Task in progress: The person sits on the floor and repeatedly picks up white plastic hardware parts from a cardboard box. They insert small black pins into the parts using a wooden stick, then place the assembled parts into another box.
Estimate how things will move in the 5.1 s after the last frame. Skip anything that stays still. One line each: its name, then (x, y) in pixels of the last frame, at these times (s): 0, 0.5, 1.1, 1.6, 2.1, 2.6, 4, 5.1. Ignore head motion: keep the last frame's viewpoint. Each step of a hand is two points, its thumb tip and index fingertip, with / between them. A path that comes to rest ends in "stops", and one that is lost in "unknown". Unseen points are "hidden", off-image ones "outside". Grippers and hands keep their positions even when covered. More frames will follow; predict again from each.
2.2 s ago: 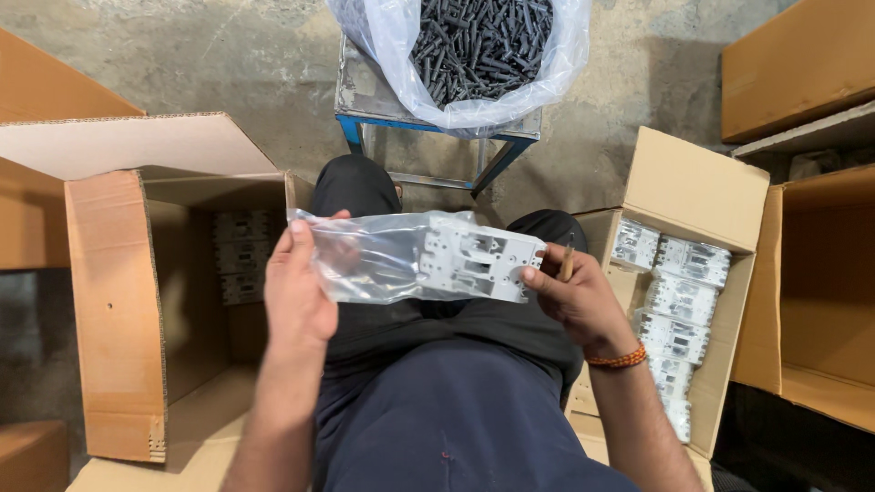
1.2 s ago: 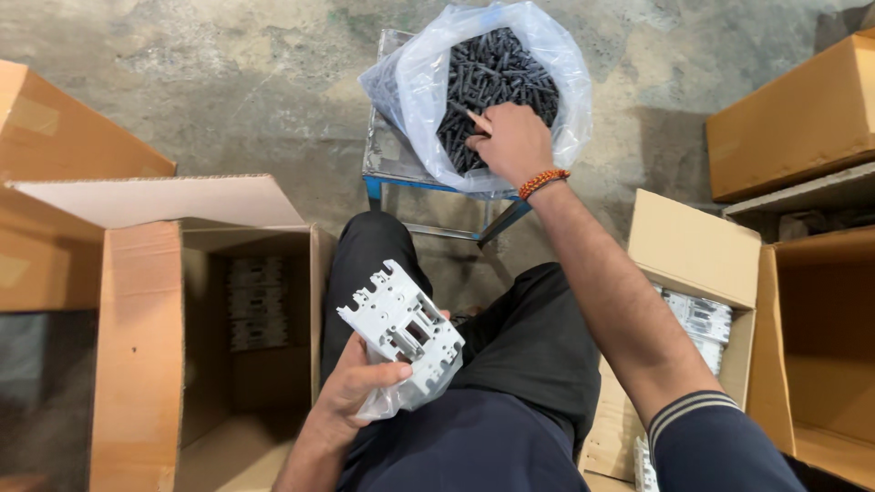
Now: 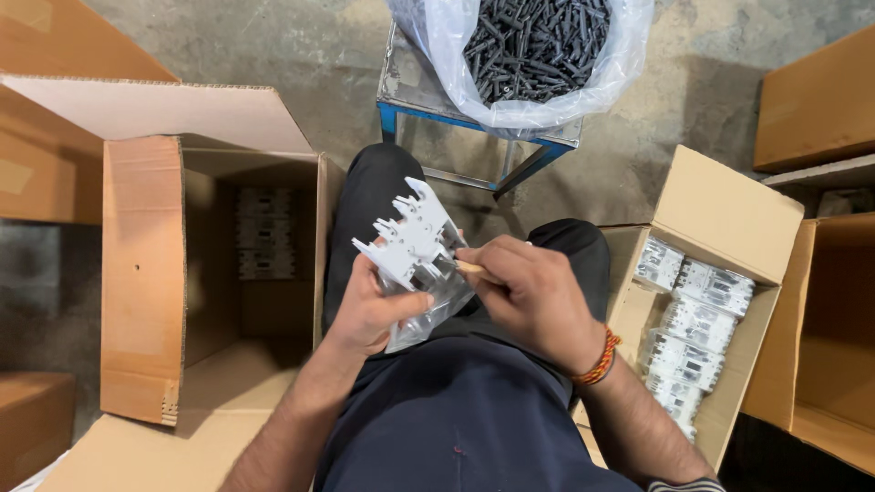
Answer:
white plastic breaker housing: (414, 246) (401, 254) (412, 264) (425, 280) (452, 299) (492, 314) (518, 298) (588, 294)
small clear plastic bag: (424, 314) (418, 317) (429, 322) (450, 299) (454, 331) (456, 357) (464, 303) (531, 290)
wooden stick tool: (468, 268) (503, 275) (481, 277) (486, 277) (503, 306) hidden (558, 308) hidden
left hand: (427, 303)/(434, 236) (416, 300)/(414, 217) (421, 303)/(422, 213) (433, 306)/(443, 229) (454, 317)/(468, 244) (478, 350)/(503, 299) (444, 244)/(453, 231) (536, 249)/(505, 213)
right hand: (467, 277)/(472, 264) (485, 284)/(493, 260) (491, 293)/(486, 269) (497, 299)/(491, 274) (512, 297)/(500, 320) (518, 344)/(499, 290) (543, 323)/(536, 286) (584, 314)/(573, 292)

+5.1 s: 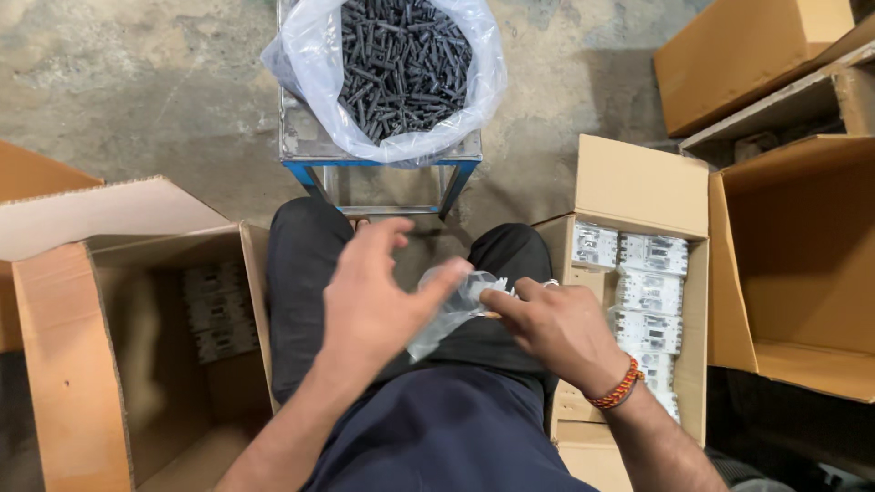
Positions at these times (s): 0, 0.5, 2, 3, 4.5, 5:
white plastic breaker housing: (503, 298) (505, 321) (475, 272) (488, 319) hidden hidden
small clear plastic bag: (448, 307) (425, 256) (492, 270) (485, 321) hidden hidden
wooden stick tool: hidden hidden (568, 309) (504, 292) hidden hidden
left hand: (434, 268)/(399, 241) (408, 253)/(405, 246) (461, 266)/(465, 271) (464, 302)/(462, 291) (237, 325)/(236, 324) (218, 325)/(214, 322)
right hand: (504, 318)/(488, 300) (516, 314)/(524, 275) (531, 312)/(542, 268) (476, 304)/(472, 292) unknown

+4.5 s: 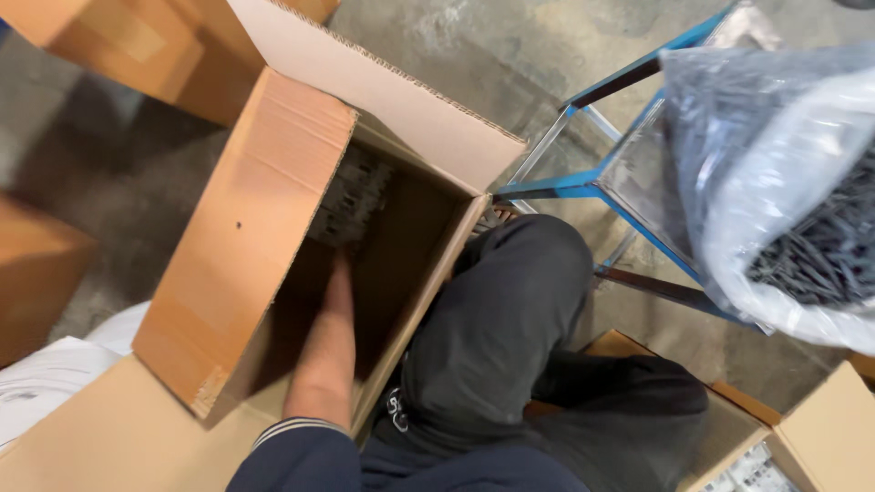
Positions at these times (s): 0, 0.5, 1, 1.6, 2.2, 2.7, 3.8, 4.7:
white plastic breaker housing: hidden hidden (378, 226) outside outside outside outside outside
small clear plastic bag: hidden hidden (381, 220) outside outside outside (700, 486) outside
left hand: (366, 245)/(364, 241) (347, 227)/(342, 218) (363, 247)/(360, 212) outside/(666, 474) outside/(653, 456) outside/(683, 452) (610, 446)/(628, 394) (607, 411)/(638, 402)

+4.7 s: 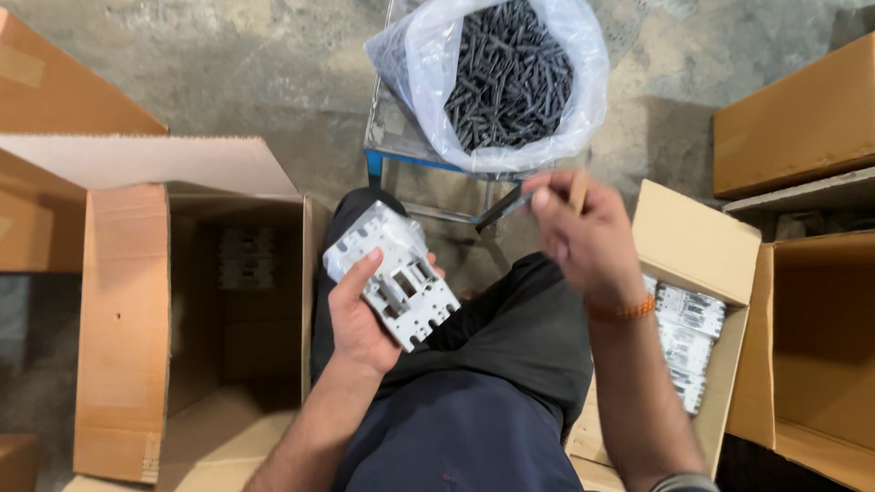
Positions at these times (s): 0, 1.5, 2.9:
wooden stick tool: (578, 193) (492, 324) (552, 304)
white plastic breaker housing: (394, 279) (420, 293) (484, 272)
small clear plastic bag: (370, 242) (400, 269) (474, 236)
small black pin: (511, 204) (459, 306) hidden
left hand: (374, 255)/(409, 245) (433, 299)/(413, 253) (493, 267)/(458, 216)
right hand: (542, 196)/(531, 188) (506, 336)/(503, 319) (518, 308)/(515, 285)

